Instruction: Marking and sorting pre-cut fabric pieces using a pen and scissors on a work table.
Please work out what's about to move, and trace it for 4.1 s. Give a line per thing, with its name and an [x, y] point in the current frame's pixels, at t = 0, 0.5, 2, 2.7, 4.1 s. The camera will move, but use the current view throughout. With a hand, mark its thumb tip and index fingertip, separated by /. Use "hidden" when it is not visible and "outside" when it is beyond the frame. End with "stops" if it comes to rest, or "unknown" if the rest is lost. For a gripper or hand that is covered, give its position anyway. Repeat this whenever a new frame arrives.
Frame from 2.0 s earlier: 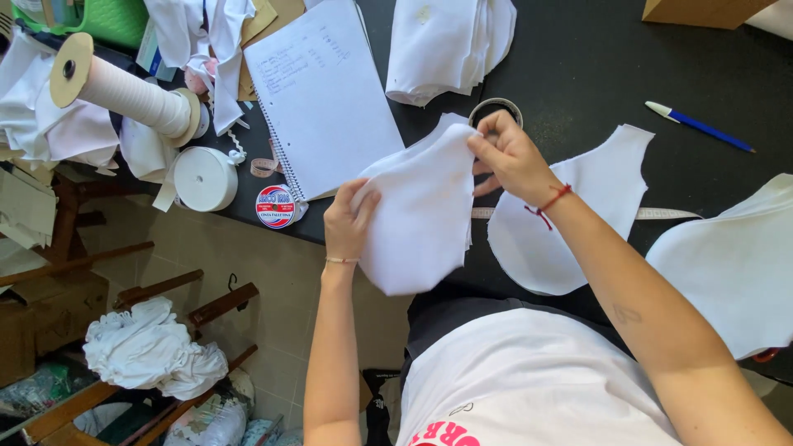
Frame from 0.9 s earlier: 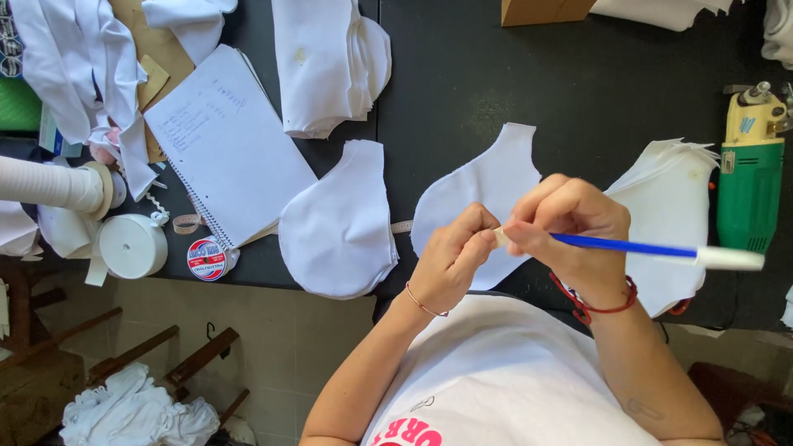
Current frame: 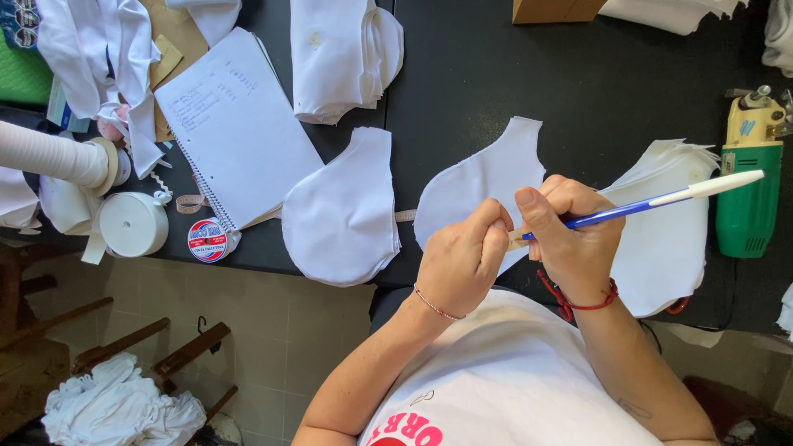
blue pen with white cap: [641, 207] [657, 210] [530, 142] [586, 107] [586, 107]
thin roll of masking tape: [514, 239] [516, 234] [405, 117] stops
white cut fabric piece: [480, 183] [480, 183] [480, 183] [493, 203] [643, 225]
left hand: [495, 227]/[504, 233] [495, 227]/[504, 231] [449, 149]/[449, 146] [469, 171]/[465, 157] [499, 170]/[499, 157]
right hand: [523, 189]/[535, 233] [559, 179]/[554, 220] [520, 152]/[547, 131] [530, 123]/[533, 120] [708, 124]/[710, 123]

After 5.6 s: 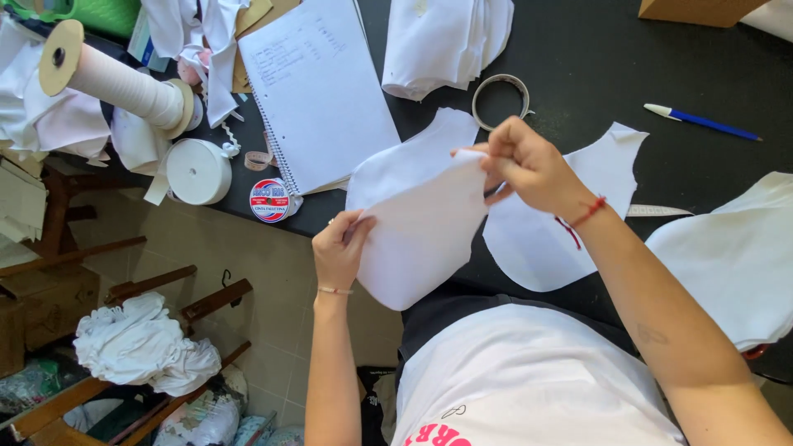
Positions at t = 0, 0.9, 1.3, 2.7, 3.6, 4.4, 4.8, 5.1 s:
blue pen with white cap: [703, 121] [748, 117] [774, 167] outside [626, 226] [626, 157] [657, 133] [705, 119]
thin roll of masking tape: [501, 103] [568, 137] [610, 206] [622, 201] [559, 180] [496, 95] stops
white cut fabric piece: [421, 233] [414, 190] stops
left hand: [371, 221]/[366, 219] [581, 145]/[563, 152] [601, 204]/[601, 213] [613, 203]/[611, 212] [597, 185]/[597, 184] [530, 115]/[549, 84] [607, 143]/[613, 121] [629, 117]/[623, 121]
right hand: [485, 160]/[498, 155] [667, 145]/[685, 132] [669, 150]/[666, 189] [765, 150]/[724, 172] [623, 182]/[616, 199] [633, 159]/[632, 152] [669, 138]/[692, 124] [686, 131]/[728, 98]

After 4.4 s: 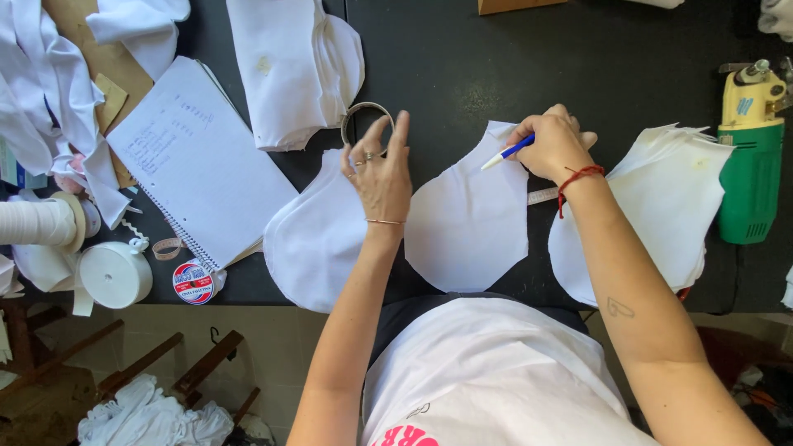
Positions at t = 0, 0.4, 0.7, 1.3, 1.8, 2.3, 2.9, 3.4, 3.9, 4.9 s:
blue pen with white cap: [512, 150] [535, 118] [569, 97] [578, 88] stops
red-handled scissors: [680, 298] [680, 298] [680, 298] [680, 298] [680, 298] [680, 298] [680, 298] [676, 300] [673, 302] [527, 318]
white cut fabric piece: [471, 217] [471, 217] [471, 217] [639, 351] [668, 313] [627, 291] [539, 175] [533, 184] stops
white cut fabric piece: hidden hidden hidden [531, 210] [505, 218] [467, 299] [411, 217] [417, 219] [416, 220] [407, 218]
left hand: [401, 143]/[403, 114] [490, 142]/[486, 122] [495, 118]/[492, 123] [554, 318]/[558, 312] [490, 273]/[495, 251] [444, 305]/[454, 273] [472, 257]/[484, 240] [472, 260]/[459, 254] [476, 271]/[458, 262] [463, 254]/[456, 247]
right hand: [515, 154]/[512, 147] [544, 123]/[558, 105] [552, 115]/[578, 77] [712, 361]/[696, 361] [787, 350]/[769, 337] [737, 259]/[712, 229] [529, 261]/[522, 249] [660, 297]/[694, 268] [655, 301]/[698, 289] [525, 348]/[521, 338]

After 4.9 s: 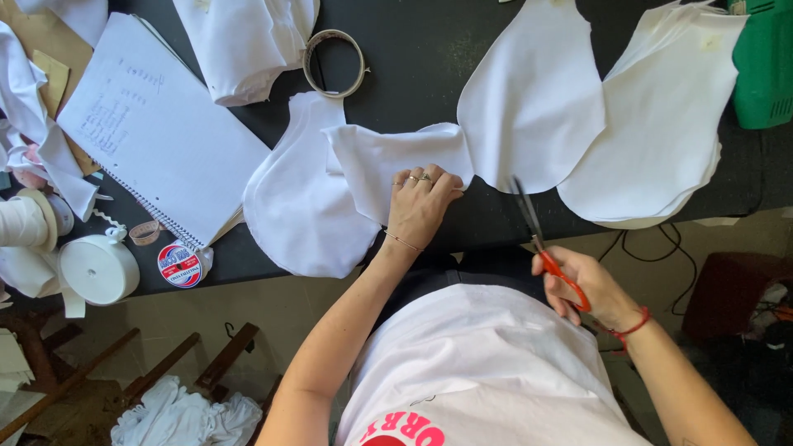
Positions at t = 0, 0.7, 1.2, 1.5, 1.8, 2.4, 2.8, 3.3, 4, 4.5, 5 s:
red-handled scissors: [541, 248] [483, 195] [480, 199] [475, 181] [476, 175] [580, 119] outside [454, 1] [459, 6] stops
white cut fabric piece: [396, 161] [402, 156] [398, 156] [397, 155] [397, 153] [381, 165] [301, 120] [323, 192] [319, 196] [310, 197] [318, 198]
left hand: [463, 192]/[454, 186] [459, 186]/[452, 185] [450, 186]/[442, 186] [447, 188]/[442, 189] [444, 188]/[439, 189] [356, 174]/[359, 181] [268, 139]/[232, 99] [307, 252]/[274, 244] [309, 250]/[268, 233] [297, 260]/[252, 232] [478, 135]/[456, 130]
right hand: [543, 279]/[537, 272] [471, 218]/[473, 219] [461, 226]/[470, 225] [462, 205]/[467, 206] [464, 199]/[472, 199] [534, 163]/[551, 152] [545, 46]/[542, 12] [467, 42]/[466, 11] [524, 88]/[526, 73] [587, 94]/[617, 80] [585, 96]/[596, 82]

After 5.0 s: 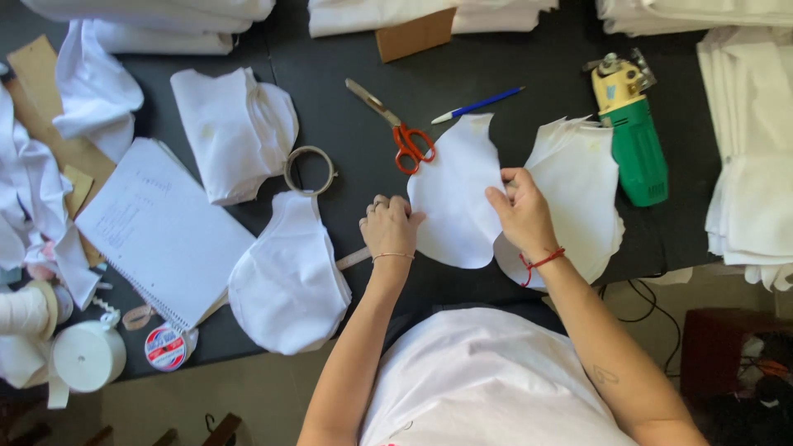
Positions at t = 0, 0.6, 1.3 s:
white cut fabric piece: [456, 195] [569, 201] [573, 213]
left hand: [422, 219]/[403, 216] [517, 228]/[507, 191] [532, 215]/[507, 204]
right hand: [492, 190]/[499, 179] [607, 217]/[618, 188] [676, 354]/[677, 371]

